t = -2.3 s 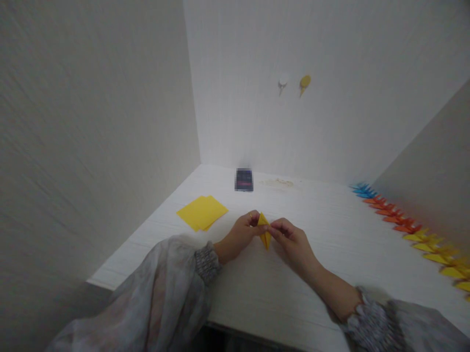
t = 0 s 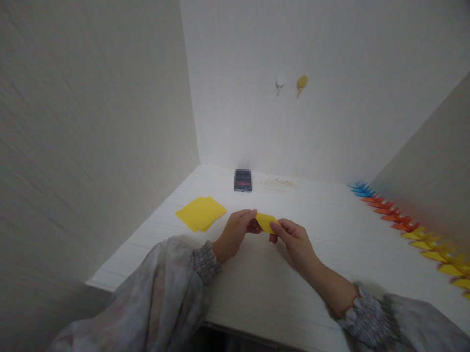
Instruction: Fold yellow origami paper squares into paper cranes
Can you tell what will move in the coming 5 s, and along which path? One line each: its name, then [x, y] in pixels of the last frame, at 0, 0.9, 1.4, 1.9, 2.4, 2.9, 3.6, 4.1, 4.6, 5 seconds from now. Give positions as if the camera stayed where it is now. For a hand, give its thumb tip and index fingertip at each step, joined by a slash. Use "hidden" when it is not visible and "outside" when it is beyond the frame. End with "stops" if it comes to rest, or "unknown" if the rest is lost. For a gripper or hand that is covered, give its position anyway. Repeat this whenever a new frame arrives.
partly folded yellow origami paper: [266, 223] [270, 232] [268, 228] [268, 229] [265, 232] [262, 235] [262, 236] [261, 240] [260, 240] [260, 244]
left hand: [257, 210]/[262, 221] [269, 231]/[266, 233] [266, 225]/[262, 226] [270, 231]/[262, 228] [270, 233]/[264, 229] [269, 234]/[263, 232] [269, 235]/[261, 234] [269, 236]/[258, 236] [269, 237]/[258, 237] [270, 241]/[259, 239]
right hand: [272, 222]/[271, 233] [269, 231]/[268, 237] [273, 228]/[271, 227] [275, 227]/[272, 220] [273, 225]/[273, 225] [272, 227]/[270, 227] [274, 225]/[270, 229] [269, 227]/[267, 232] stops

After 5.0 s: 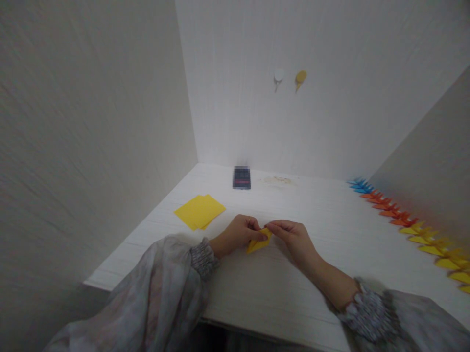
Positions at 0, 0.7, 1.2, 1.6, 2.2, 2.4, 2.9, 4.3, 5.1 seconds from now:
partly folded yellow origami paper: [260, 241] [263, 236] [268, 233] [270, 232] [268, 230] [263, 231] [262, 232] [260, 236] [261, 236]
left hand: [269, 238]/[259, 236] [271, 236]/[265, 236] [270, 240]/[266, 224] [267, 246]/[261, 226] [265, 235]/[262, 226] [265, 233]/[260, 227] [263, 233]/[258, 225] [254, 238]/[259, 239] [254, 238]/[260, 240]
right hand: [268, 225]/[265, 228] [273, 218]/[269, 227] [274, 220]/[276, 231] [277, 219]/[277, 229] [274, 222]/[272, 225] [270, 228]/[266, 220] [273, 227]/[269, 224] [262, 243]/[261, 246] [262, 243]/[263, 246]

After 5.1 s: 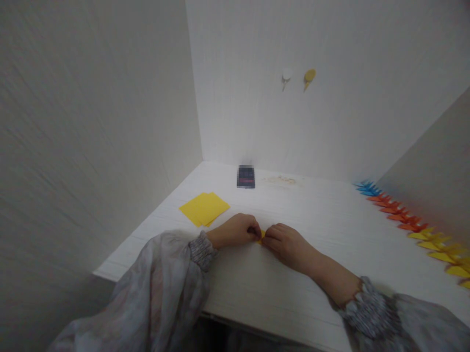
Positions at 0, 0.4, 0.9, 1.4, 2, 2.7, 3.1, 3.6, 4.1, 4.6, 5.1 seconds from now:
left hand: [256, 237]/[262, 239] [257, 238]/[261, 239] [260, 243]/[261, 238] [259, 240]/[261, 238] [261, 243]/[260, 238] [260, 239]/[259, 239] [256, 236]/[257, 240] [255, 235]/[255, 237] [256, 233]/[256, 236] [255, 232]/[256, 236] [256, 236]/[259, 229]
right hand: [264, 242]/[264, 245] [264, 244]/[264, 245] [266, 242]/[263, 244] [266, 242]/[262, 244] [266, 243]/[265, 245] [266, 239]/[265, 241] [265, 237]/[265, 238] [269, 235]/[267, 238] [267, 233]/[267, 238] [266, 234]/[268, 237] [270, 236]/[271, 234]

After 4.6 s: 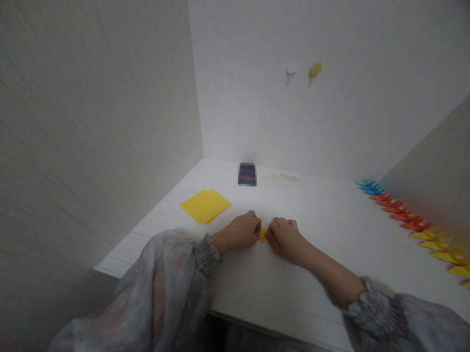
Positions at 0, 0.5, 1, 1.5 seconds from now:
left hand: [258, 231]/[258, 235] [258, 235]/[261, 228] [270, 238]/[261, 232] [258, 238]/[260, 231]

